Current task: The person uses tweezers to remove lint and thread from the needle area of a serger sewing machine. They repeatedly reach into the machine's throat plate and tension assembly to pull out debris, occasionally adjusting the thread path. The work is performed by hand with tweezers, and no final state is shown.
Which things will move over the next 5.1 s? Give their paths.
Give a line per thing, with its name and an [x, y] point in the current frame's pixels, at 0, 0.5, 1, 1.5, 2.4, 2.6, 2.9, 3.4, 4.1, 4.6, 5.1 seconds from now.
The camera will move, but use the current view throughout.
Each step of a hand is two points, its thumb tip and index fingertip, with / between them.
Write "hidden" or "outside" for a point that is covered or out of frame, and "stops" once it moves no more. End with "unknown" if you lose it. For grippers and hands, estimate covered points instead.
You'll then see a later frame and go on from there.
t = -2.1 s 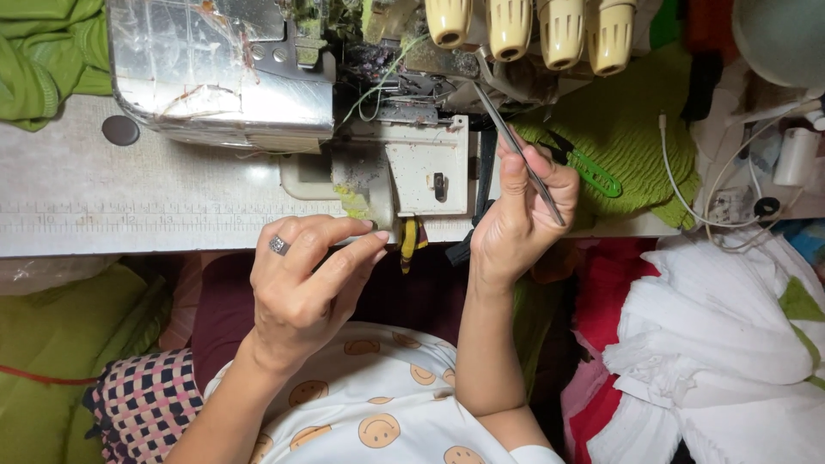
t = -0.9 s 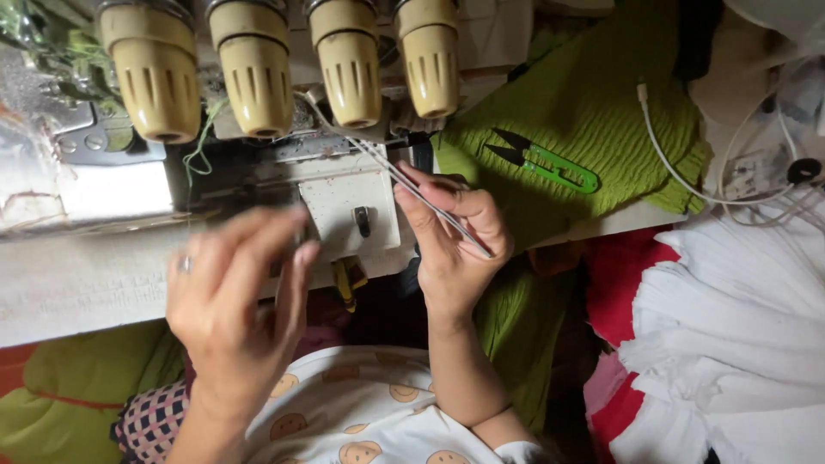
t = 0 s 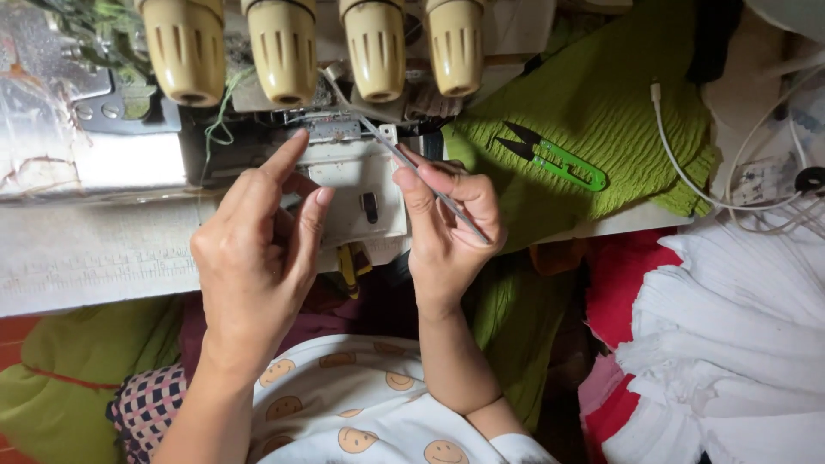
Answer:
metal tweezers: [425, 180] [416, 231] [547, 321] outside [374, 338] [386, 345] [405, 330] [381, 308] [432, 338] [370, 362] [373, 367]
light green thread: [220, 122] [316, 143] [217, 360] [64, 415] [128, 396] [180, 393] [199, 352] [161, 340] [208, 224] [168, 242] [180, 243]
left hand: [320, 188]/[305, 140] [282, 170]/[297, 164] [250, 384]/[231, 369] outside/[155, 440] [191, 389]/[165, 326] [209, 361]/[217, 353] [171, 327]/[185, 330] [185, 324]/[181, 326] [307, 260]/[316, 258] [265, 283]/[277, 283] [259, 288]/[278, 280]
right hand: [405, 176]/[424, 177] [404, 232]/[420, 235] [508, 316]/[490, 323] outside/[156, 389] [305, 309]/[297, 302] [312, 315]/[309, 303] [334, 300]/[327, 290] [311, 289]/[304, 281] [401, 334]/[408, 325] [335, 356]/[369, 350] [341, 352]/[372, 360]

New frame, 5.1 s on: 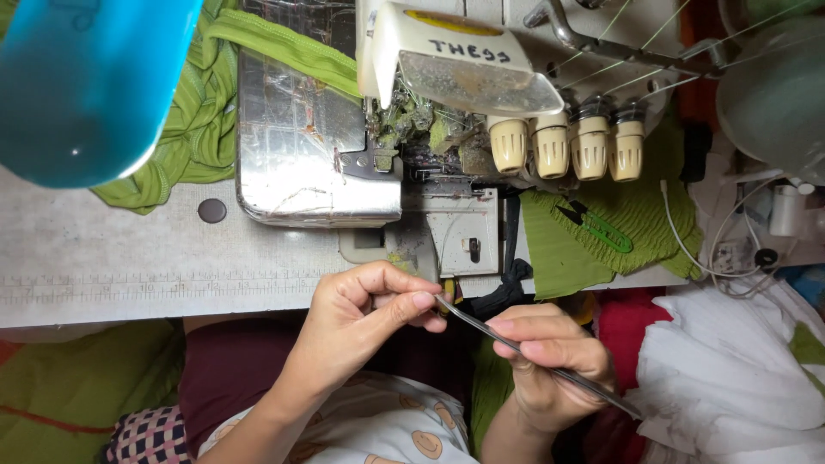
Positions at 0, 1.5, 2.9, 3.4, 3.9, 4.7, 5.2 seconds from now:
metal tweezers: [535, 357] [523, 296] [507, 333] [525, 309] [530, 325] [578, 341] [542, 352]
light green thread: [442, 255] [441, 272] hidden [462, 310] [466, 313] [456, 306] [450, 294]
left hand: [429, 300]/[434, 296] [470, 426]/[456, 431] [447, 294]/[462, 292] [450, 307]/[483, 285] [437, 307]/[477, 281] [442, 304]/[440, 310] [437, 286]/[443, 289]
right hand: [506, 348]/[533, 352] [497, 301]/[473, 264] [475, 324]/[473, 324] [523, 295]/[451, 327] [477, 315]/[462, 337] [623, 333]/[531, 304] [527, 350]/[544, 337]

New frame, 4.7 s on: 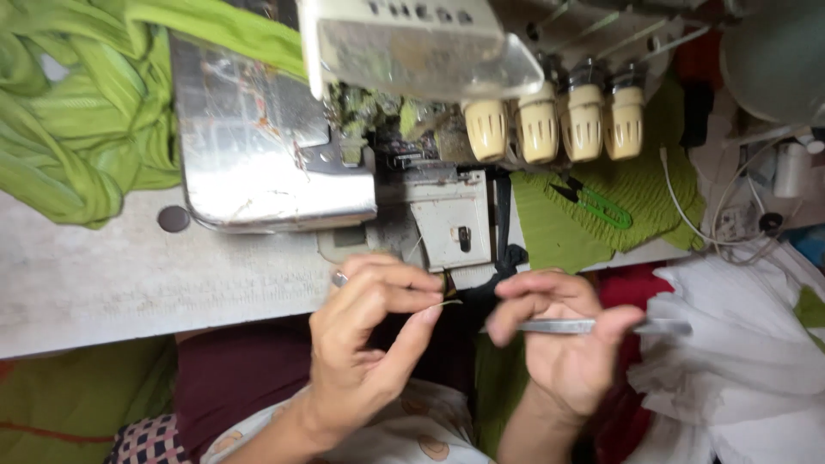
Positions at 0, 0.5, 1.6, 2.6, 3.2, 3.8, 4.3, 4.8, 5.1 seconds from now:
metal tweezers: [580, 327] [542, 344] [515, 315] [592, 355] [562, 331] [545, 320] [561, 317] [530, 229] [528, 217]
light green thread: [446, 303] [441, 286] [441, 315] [450, 296] [454, 260] [447, 254] [460, 243] [437, 171] [436, 162]
left hand: [430, 301]/[428, 308] [427, 279]/[433, 281] [425, 311]/[436, 299] [434, 304]/[439, 308] [447, 268]/[453, 267] [446, 271]/[451, 276] [431, 269]/[467, 236] [450, 224]/[478, 183] [445, 213]/[470, 169]
right hand: [629, 317]/[528, 290] [525, 342]/[544, 328] [458, 315]/[441, 316] [645, 342]/[541, 303] [533, 324]/[557, 313] [522, 309]/[554, 312] [543, 307]/[571, 310] [503, 221]/[514, 225] [497, 208]/[509, 207]

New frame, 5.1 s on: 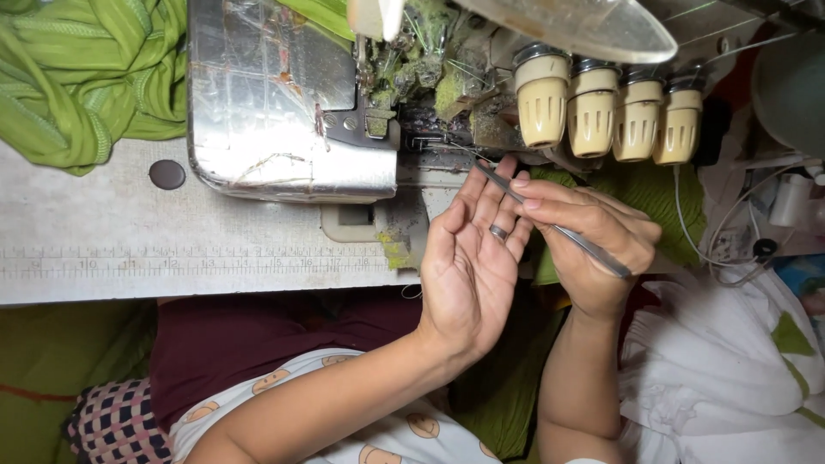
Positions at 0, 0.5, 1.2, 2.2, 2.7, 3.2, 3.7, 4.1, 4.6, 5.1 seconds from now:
metal tweezers: [548, 217] [538, 212] [524, 207] [533, 202] [550, 202] [539, 200] [530, 197] [506, 197] [519, 249] [526, 272]
light green thread: [458, 148] [454, 144] [451, 147] [452, 143] [461, 144] [458, 144] [442, 141] [440, 141] [418, 191] [418, 223]
left hand: [459, 203]/[487, 160] [450, 197]/[482, 160] [442, 192]/[475, 151] [441, 189]/[473, 148] [444, 187]/[472, 143] [438, 186]/[466, 143] [429, 181]/[456, 145] [429, 181]/[457, 147] [394, 302]/[384, 231] [423, 228]/[437, 206]
right hand: [516, 204]/[529, 204] [507, 199]/[518, 197] [490, 195]/[506, 189] [507, 184]/[516, 186] [523, 189]/[532, 191] [518, 184]/[523, 186] [503, 185]/[514, 186] [476, 182]/[488, 181] [498, 241]/[516, 246] [508, 269]/[532, 271]

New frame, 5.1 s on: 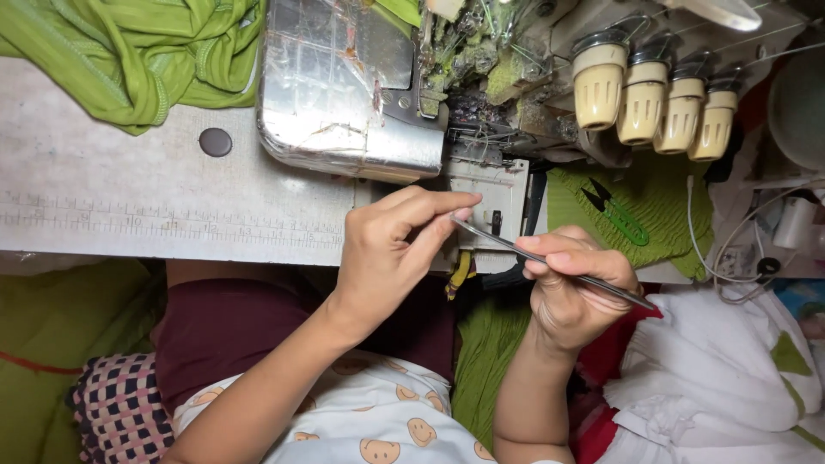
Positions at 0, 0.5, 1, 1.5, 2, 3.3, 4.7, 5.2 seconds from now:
metal tweezers: [552, 263] [541, 258] [535, 259] [532, 250] [521, 269] [549, 221] [518, 195] [529, 181]
light green thread: [451, 209] [448, 202] [444, 199] [442, 191] [440, 191] [489, 149] [469, 138] [462, 134]
left hand: [458, 213]/[474, 192] [451, 204]/[467, 195] [453, 213]/[463, 187] [427, 219]/[436, 209] [424, 206]/[426, 203] [408, 212]/[436, 196] stops
right hand: [535, 259]/[557, 262] [522, 253]/[550, 255] [516, 251]/[539, 256] [516, 250]/[538, 252] [501, 263]/[522, 272] [525, 199]/[520, 205] [492, 176]/[492, 184] [497, 164]/[511, 169]

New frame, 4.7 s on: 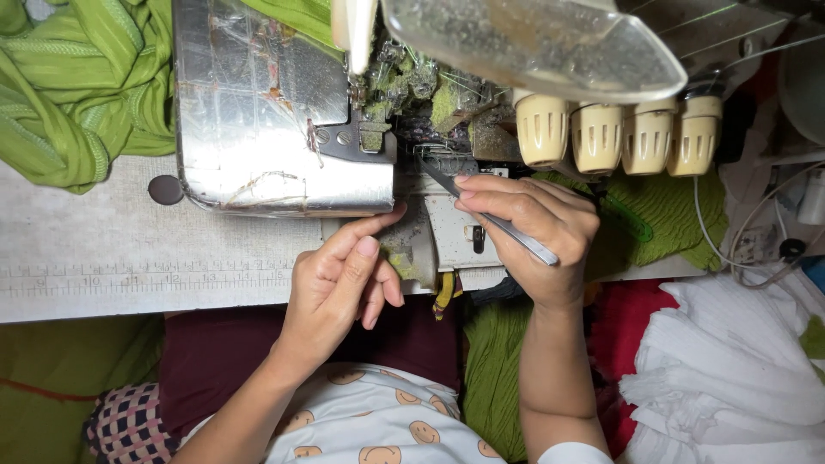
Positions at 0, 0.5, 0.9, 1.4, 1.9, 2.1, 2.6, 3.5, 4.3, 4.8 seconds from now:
metal tweezers: [487, 214] [499, 198] [495, 199] [557, 261] [556, 302] [543, 313] [529, 313] [523, 210] [517, 207] [489, 211]
light green thread: [428, 157] [420, 153] [419, 153] [427, 208] [428, 234] [425, 230] [412, 225] [433, 160] [429, 159] [417, 158]
right hand: [458, 194]/[457, 205] [462, 181]/[477, 187] [455, 179]/[468, 188] [530, 260]/[544, 255] [532, 308]/[555, 298] [525, 314]/[551, 308] [507, 305]/[527, 308] [484, 198]/[499, 203] [482, 197]/[497, 196] [452, 194]/[464, 193]

